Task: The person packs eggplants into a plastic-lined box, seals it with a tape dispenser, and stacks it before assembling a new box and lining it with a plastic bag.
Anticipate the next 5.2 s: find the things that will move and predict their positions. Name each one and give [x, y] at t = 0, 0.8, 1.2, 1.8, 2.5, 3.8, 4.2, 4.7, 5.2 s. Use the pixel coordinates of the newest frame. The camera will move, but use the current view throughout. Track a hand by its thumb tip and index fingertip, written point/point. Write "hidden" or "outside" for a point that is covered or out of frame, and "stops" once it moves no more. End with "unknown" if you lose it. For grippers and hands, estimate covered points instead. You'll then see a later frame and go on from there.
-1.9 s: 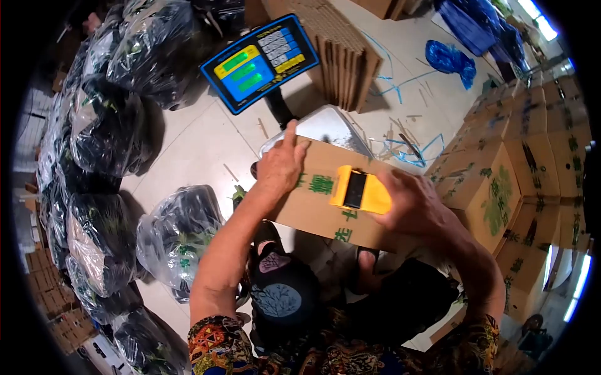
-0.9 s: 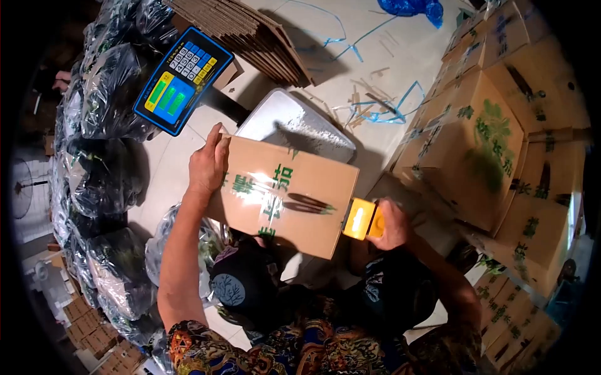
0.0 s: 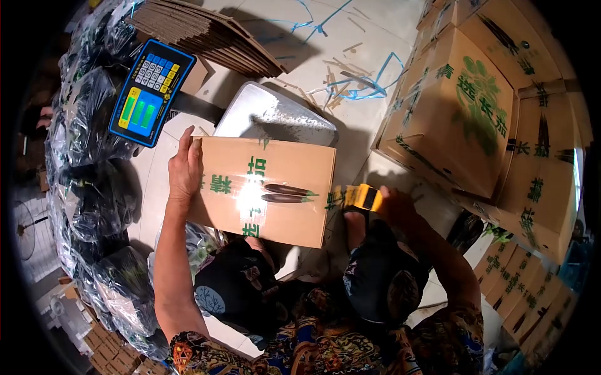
sealed cardboard box with printed tape: [262, 191] [292, 192] [302, 190] [282, 191] [375, 139] [577, 175] [585, 169] [574, 171] [574, 171]
yellow tape dispenser: [366, 198] [377, 182] [382, 175] stops
left hand: [197, 144]/[192, 127] [225, 163]/[201, 142] [265, 174]/[257, 138] [213, 175]/[232, 165] unknown
right hand: [379, 211]/[385, 195] [366, 156]/[365, 139] [350, 161]/[359, 136] [347, 156]/[326, 154] [504, 230]/[464, 189] [562, 274]/[566, 255] [570, 262]/[570, 241] [452, 255]/[449, 250] [257, 48]/[264, 19]

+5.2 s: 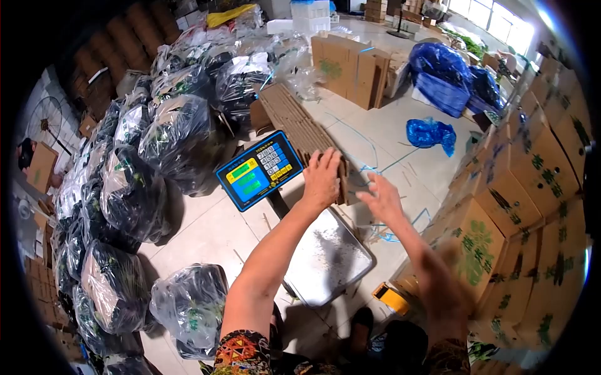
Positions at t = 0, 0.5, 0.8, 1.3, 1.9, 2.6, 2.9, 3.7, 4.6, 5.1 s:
empty foldable cardboard box: hidden [347, 173] [348, 168] [410, 204] [336, 266] [325, 257] [316, 260] [324, 252] [285, 302] [309, 312]
long purple eggplant: [266, 259] [266, 259] [266, 259] [266, 259] [266, 259] [264, 282] [212, 297] [208, 300] stops
platform scale with blue display: [321, 255] [321, 255] [321, 255] [321, 255] [321, 255] [321, 255] [321, 255] [298, 261] [313, 229] [313, 229]
left hand: [334, 180]/[337, 153] [322, 180]/[323, 163] [332, 207]/[335, 199] [304, 242]/[308, 237] [268, 286]/[262, 276] [245, 287]/[243, 272] [210, 319]/[192, 312] [285, 284]/[279, 273] [235, 239]/[226, 207] [251, 287]/[234, 283]
right hand: [361, 195]/[370, 176] [373, 193]/[375, 189] [370, 184]/[378, 180] [448, 294]/[448, 287] [395, 346]/[402, 344] [381, 336]/[382, 316] [374, 344]/[373, 324] [391, 339]/[372, 329] [340, 348]/[339, 340] [315, 264]/[324, 259]

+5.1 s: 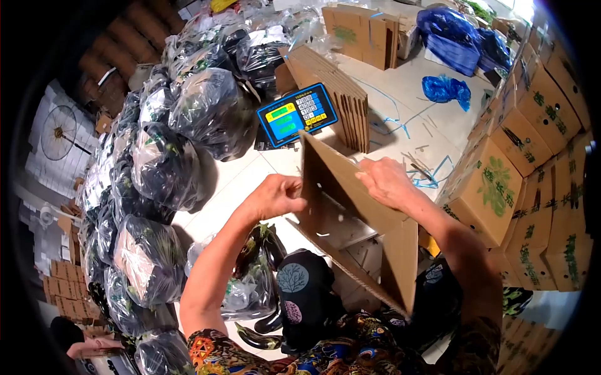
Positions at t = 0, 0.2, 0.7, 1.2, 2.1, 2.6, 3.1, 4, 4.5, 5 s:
yellow tape dispenser: [429, 244] [429, 244] hidden hidden hidden hidden [416, 240] [377, 182] [356, 187] [374, 188]
empty foldable cardboard box: [357, 223] [362, 214] [371, 215] [360, 222] [357, 212] [345, 216] [341, 222] [353, 217] stops
left hand: [302, 204]/[285, 201] [305, 216]/[292, 211] [334, 214]/[315, 219] [278, 192]/[291, 180] [316, 160]/[313, 149] [306, 168]/[303, 166] [311, 166]/[307, 168] [312, 170]/[308, 169] [310, 171]/[305, 168] [316, 180]/[325, 182]
right hand: [358, 175]/[366, 173] [371, 165]/[377, 162] [437, 207]/[435, 188] [359, 229]/[349, 202] [382, 226]/[374, 202] [406, 183]/[402, 170] [421, 247]/[431, 232] [377, 204]/[388, 180] [352, 205]/[360, 177] [365, 209]/[365, 179]

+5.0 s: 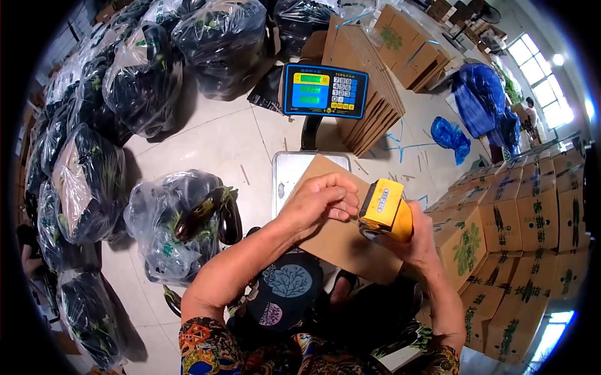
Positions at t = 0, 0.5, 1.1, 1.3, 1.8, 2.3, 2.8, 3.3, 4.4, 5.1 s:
yellow tape dispenser: [386, 214] [396, 213] [403, 216] [399, 217] [390, 216] [365, 212] [346, 211] [351, 214] [349, 224] [355, 210]
left hand: [346, 186]/[354, 192] [368, 205]/[372, 210] [383, 206]/[378, 206] [384, 206]/[377, 205] [375, 200]/[369, 208] [241, 154]/[237, 159] [258, 165]/[258, 170] [248, 153]/[251, 155] [257, 162]/[260, 166] [255, 160]/[258, 161]
right hand: [379, 236]/[394, 208] [383, 237]/[401, 209] [386, 239]/[405, 210] [384, 241]/[404, 212] [382, 238]/[401, 210] [371, 237]/[389, 207] [357, 233]/[373, 204] [361, 233]/[374, 209] [363, 242]/[373, 213] [362, 230]/[376, 203]

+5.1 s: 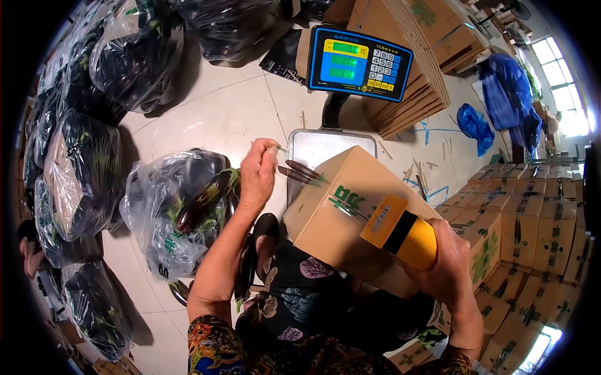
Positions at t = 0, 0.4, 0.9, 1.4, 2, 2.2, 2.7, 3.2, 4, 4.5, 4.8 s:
yellow tape dispenser: [400, 232] [398, 229] [402, 227] [387, 220] [424, 260] [420, 267] [399, 263] [385, 251] [383, 266] stops
empty foldable cardboard box: [359, 217] [359, 217] [359, 217] [356, 218] [381, 235] [383, 237] [389, 241] [388, 238] [394, 230] [352, 207] [424, 247]
left hand: [272, 149]/[276, 150] [311, 176]/[313, 178] [310, 151]/[311, 147] [344, 141]/[341, 130] [380, 167]/[368, 135] [377, 163]/[368, 136] [385, 168]/[376, 141] [386, 168]/[376, 142] [386, 162]/[372, 139] [306, 117]/[294, 112] [331, 147]/[314, 133]
right hand: [404, 257]/[426, 229] [401, 254]/[422, 227] [396, 252]/[417, 222] [397, 255]/[421, 225] [444, 292]/[463, 274] [438, 297]/[457, 282] [409, 282]/[426, 264] [412, 266]/[415, 260] [442, 228]/[435, 212] [409, 206]/[397, 199] [480, 259]/[478, 241]

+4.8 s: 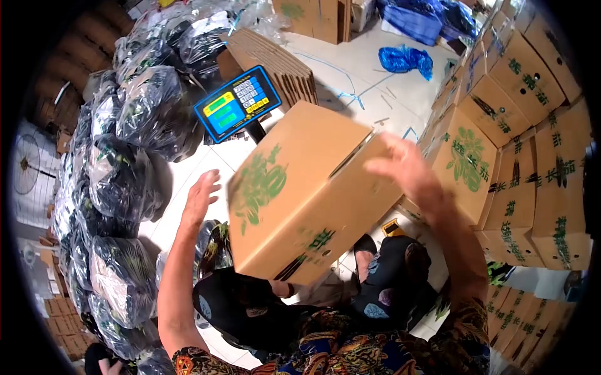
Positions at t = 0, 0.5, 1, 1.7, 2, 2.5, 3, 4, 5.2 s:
empty foldable cardboard box: [310, 192] [296, 236] [323, 227] [304, 236] [303, 229] [302, 222] [302, 222] [272, 179] [264, 164]
left hand: [209, 173]/[215, 171] [253, 208]/[248, 198] [257, 212]/[266, 216] [261, 213]/[269, 211] [243, 212]/[248, 211] [214, 203]/[218, 198] [240, 206]/[245, 200] [283, 218]/[287, 209] [294, 88]/[299, 68]
right hand: [367, 164]/[356, 151] [298, 235]/[307, 202] [365, 171]/[371, 172] [321, 196]/[324, 190] [335, 188]/[334, 186] [437, 303]/[443, 304] [357, 338]/[362, 336] [415, 291]/[412, 288] [315, 72]/[320, 73]

